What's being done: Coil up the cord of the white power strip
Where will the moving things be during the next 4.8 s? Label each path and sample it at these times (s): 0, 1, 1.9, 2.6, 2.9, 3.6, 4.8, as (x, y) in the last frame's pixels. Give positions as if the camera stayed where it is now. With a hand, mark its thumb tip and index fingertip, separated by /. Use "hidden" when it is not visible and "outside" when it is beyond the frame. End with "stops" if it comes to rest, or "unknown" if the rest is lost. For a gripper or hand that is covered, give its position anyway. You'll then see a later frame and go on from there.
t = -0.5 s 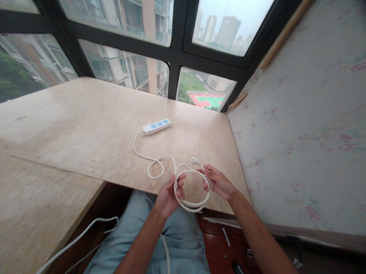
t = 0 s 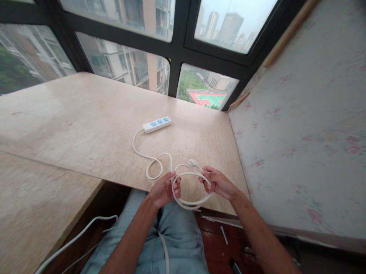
left hand: (175, 172)/(178, 181) (177, 172)/(178, 176) (188, 193)/(184, 175) (186, 194)/(183, 174) (186, 194)/(182, 173) (187, 185)/(184, 180) (183, 177)/(184, 179)
right hand: (203, 173)/(205, 176) (209, 187)/(209, 191) (200, 179)/(200, 181) (198, 177)/(201, 176) (202, 185)/(199, 174) (210, 185)/(206, 179) (202, 172)/(202, 175)

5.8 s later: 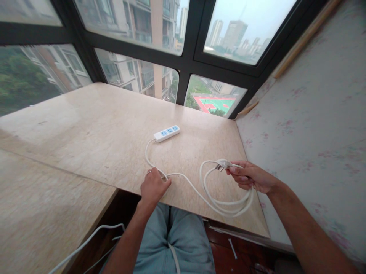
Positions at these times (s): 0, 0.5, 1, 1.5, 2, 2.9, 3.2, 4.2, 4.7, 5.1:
white power strip with cord: (166, 134) (163, 130) (161, 127) (161, 126) (160, 128) stops
left hand: (168, 178)/(158, 173) (141, 166)/(143, 167) (125, 158)/(123, 155) (138, 154)/(134, 147) (199, 187)/(201, 182) (188, 175)/(184, 178) (187, 174)/(187, 179) (181, 181)/(186, 173) (175, 187)/(187, 166) (189, 176)/(189, 177)
right hand: (230, 169)/(229, 174) (248, 154)/(249, 160) (244, 167)/(245, 171) (218, 175)/(219, 180) (195, 185)/(194, 191) (200, 181)/(193, 174) (198, 179)/(192, 174) (196, 174)/(189, 168) (196, 173)/(191, 166) (192, 170)/(189, 165)

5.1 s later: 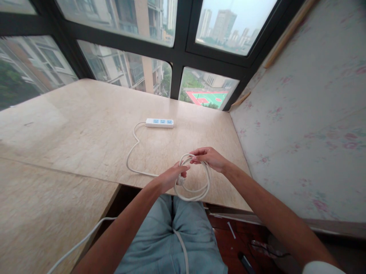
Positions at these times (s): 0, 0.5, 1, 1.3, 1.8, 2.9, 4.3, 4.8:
left hand: (190, 166)/(189, 167) (184, 155)/(180, 168) (160, 142)/(161, 161) (150, 145)/(158, 164) (155, 150)/(166, 165) (192, 155)/(193, 166) (178, 148)/(183, 159) (177, 144)/(183, 156)
right hand: (192, 159)/(189, 156) (189, 157)/(186, 154) (195, 168)/(189, 156) (190, 166)/(188, 159) (192, 153)/(184, 159) (191, 160)/(197, 163) (214, 149)/(191, 160) (186, 178)/(181, 175)

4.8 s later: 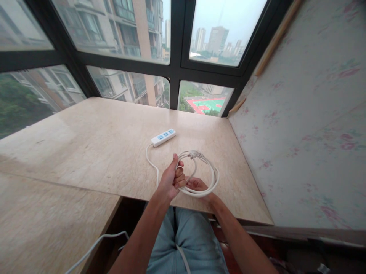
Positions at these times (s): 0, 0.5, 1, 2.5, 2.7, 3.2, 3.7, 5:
left hand: (175, 153)/(182, 165) (162, 152)/(168, 162) (158, 160)/(166, 167) (166, 162)/(176, 171) (169, 164)/(180, 171) (179, 169)/(187, 172) (174, 159)/(188, 168) (176, 149)/(182, 158)
right hand: (186, 188)/(181, 184) (202, 171)/(201, 170) (207, 173)/(201, 168) (210, 162)/(205, 159) (209, 162)/(207, 156) (211, 158)/(210, 173) (204, 161)/(210, 175) (210, 170)/(208, 164)

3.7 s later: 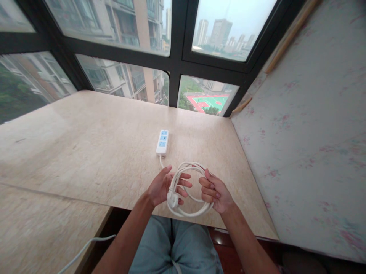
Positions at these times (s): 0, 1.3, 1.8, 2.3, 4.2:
white power strip with cord: (162, 142) (165, 142) (164, 143) (164, 143) (171, 157)
left hand: (172, 167)/(187, 177) (175, 155)/(181, 167) (175, 157)/(181, 168) (174, 156)/(179, 170) (176, 167)/(173, 186)
right hand: (206, 170)/(213, 187) (214, 184)/(210, 174) (189, 196)/(190, 179) (183, 177)/(182, 175) unknown

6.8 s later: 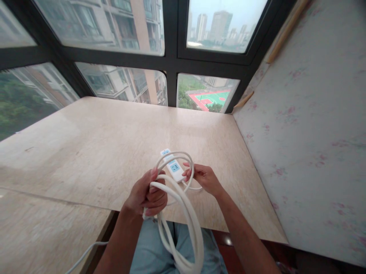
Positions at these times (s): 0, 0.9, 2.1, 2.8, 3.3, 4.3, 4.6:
white power strip with cord: (173, 165) (179, 178) (169, 171) (171, 174) (174, 174) (178, 172) (176, 170)
left hand: (156, 170)/(150, 191) (156, 154)/(148, 179) (169, 159)/(177, 170) (176, 167)/(184, 174) unknown
right hand: (189, 172)/(184, 173) (196, 177)/(190, 166) (219, 160)/(212, 158) (208, 171)/(206, 160) (211, 165)/(212, 154) (222, 162)/(219, 156) (222, 166)/(213, 161)

